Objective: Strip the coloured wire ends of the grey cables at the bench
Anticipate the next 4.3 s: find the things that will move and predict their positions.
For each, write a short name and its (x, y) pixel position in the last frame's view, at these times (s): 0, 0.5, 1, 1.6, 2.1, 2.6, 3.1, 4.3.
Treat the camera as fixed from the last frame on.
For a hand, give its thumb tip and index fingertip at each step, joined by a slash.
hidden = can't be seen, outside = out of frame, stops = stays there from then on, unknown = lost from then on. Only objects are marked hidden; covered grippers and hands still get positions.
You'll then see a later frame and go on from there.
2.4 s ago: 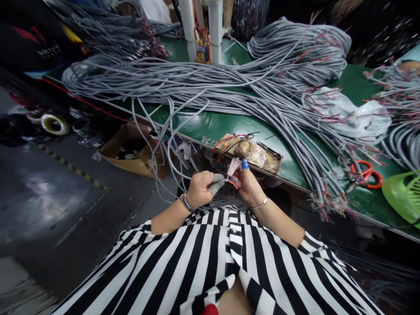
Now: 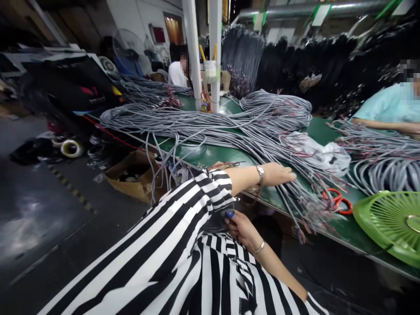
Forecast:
grey cable with coloured wire ends: (293, 182) (255, 98) (183, 213) (199, 219) (190, 196) (200, 217) (202, 201) (198, 199)
left hand: (285, 177)/(288, 177) (250, 98)/(249, 109) (173, 219)/(174, 221) (195, 228)/(195, 226) (189, 197)/(193, 204) (199, 219)/(200, 223) (203, 203)/(204, 201) (198, 200)/(200, 203)
right hand: (227, 212)/(227, 216) (224, 212)/(223, 216) (214, 215)/(211, 209) (211, 212)/(213, 208) (219, 212)/(221, 214) (208, 218)/(205, 219) (229, 190)/(227, 201) (217, 201)/(219, 206)

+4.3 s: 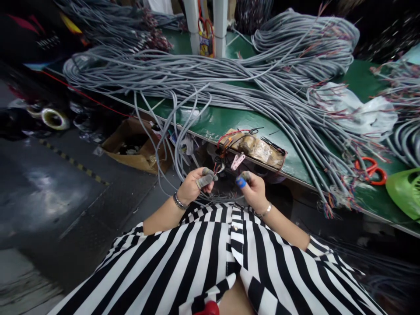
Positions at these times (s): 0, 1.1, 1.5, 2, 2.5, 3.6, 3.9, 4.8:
grey cable with coloured wire ends: (213, 176) (221, 186) (228, 172) (228, 172) (228, 174) (224, 181) hidden hidden
left hand: (213, 177)/(214, 180) (222, 188)/(221, 188) (229, 174)/(227, 173) (231, 174)/(228, 174) (231, 176)/(229, 176) (224, 182)/(225, 180) (228, 147)/(229, 144) (259, 103)/(258, 99)
right hand: (236, 178)/(237, 183) (252, 167)/(252, 175) (243, 154)/(239, 165) (243, 153)/(239, 165) (244, 153)/(238, 164) (246, 159)/(241, 172) (263, 160)/(259, 160) (264, 158)/(261, 155)

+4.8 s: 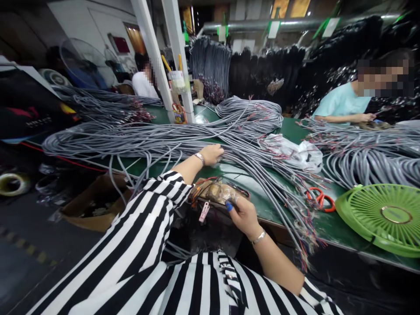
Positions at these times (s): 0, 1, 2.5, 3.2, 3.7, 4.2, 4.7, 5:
bunch of grey cables: (224, 157) (259, 208) (166, 260) (172, 253) (169, 256) (166, 257) (160, 261) (160, 261)
left hand: (220, 156)/(219, 153) (243, 204)/(259, 197) (178, 268)/(176, 270) (186, 249)/(183, 258) (184, 248)/(184, 258) (179, 253)/(179, 256) (169, 265)/(175, 258) (174, 259)/(178, 252)

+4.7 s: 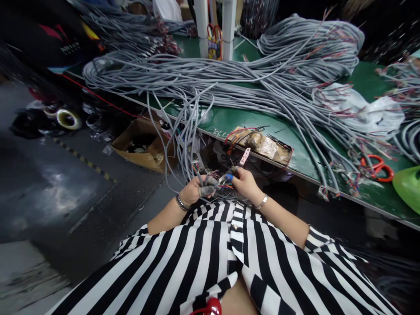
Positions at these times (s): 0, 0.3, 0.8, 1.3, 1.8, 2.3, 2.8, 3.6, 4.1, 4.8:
bunch of grey cables: (205, 186) (206, 185) (209, 178) (211, 182) (211, 185) (220, 184) (218, 167) (225, 164) (226, 165) (217, 174)
left hand: (215, 189)/(216, 187) (217, 186)/(218, 184) (222, 177)/(222, 176) (221, 182)/(221, 186) (220, 187)/(223, 185) (230, 193)/(228, 191) (229, 167)/(229, 164) (235, 167)/(235, 165) (237, 170)/(236, 169) (228, 178)/(228, 174)
right hand: (224, 178)/(229, 179) (239, 173)/(237, 183) (231, 191)/(235, 196) (230, 183)/(226, 184) (249, 177)/(253, 189) (234, 176)/(241, 184) (247, 155)/(243, 164) (252, 146)/(242, 158) (253, 147)/(242, 158) (252, 153)/(244, 167)

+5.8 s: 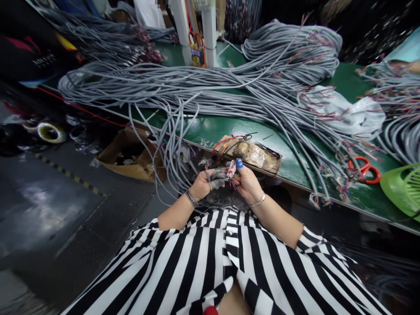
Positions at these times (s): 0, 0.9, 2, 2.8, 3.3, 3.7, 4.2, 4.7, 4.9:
bunch of grey cables: (214, 179) (205, 196) (206, 198) (203, 197) (199, 197) (196, 197) (200, 196) (196, 195) (195, 195)
left hand: (225, 183)/(225, 178) (214, 197)/(216, 193) (218, 195)/(217, 200) (212, 194)/(215, 200) (206, 192)/(210, 200) (205, 192)/(207, 199) (210, 192)/(208, 196) (205, 195)/(206, 199) (205, 192)/(207, 196)
right hand: (240, 159)/(231, 168) (236, 172)/(228, 185) (228, 193)/(229, 192) (224, 195)/(223, 193) (214, 193)/(217, 193) (225, 187)/(222, 184) (219, 191)/(218, 179) (244, 186)/(247, 191) (239, 188)/(237, 180)

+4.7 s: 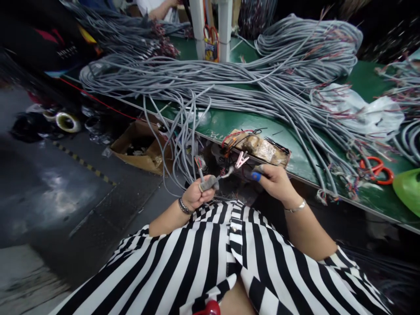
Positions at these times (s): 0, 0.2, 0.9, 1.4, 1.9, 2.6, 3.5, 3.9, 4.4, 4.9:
bunch of grey cables: (205, 183) (205, 182) (211, 190) (216, 168) (221, 169) (215, 181) (220, 170) (216, 179) (211, 187) (217, 188)
left hand: (214, 183)/(215, 187) (214, 180)/(215, 185) (222, 194)/(225, 194) (229, 167)/(228, 167) (233, 169)/(231, 170) (227, 182)/(227, 183) (233, 171)/(232, 170) (229, 179)/(228, 180) (222, 188)/(227, 191) (227, 189)/(224, 189)
right hand: (252, 176)/(255, 182) (248, 177)/(246, 170) (248, 174)/(251, 181) (246, 156)/(242, 166) (248, 151)/(240, 162) (250, 156)/(243, 167) (247, 151)/(242, 161) (251, 154)/(241, 164) (237, 171)/(229, 179) (229, 181)/(230, 179)

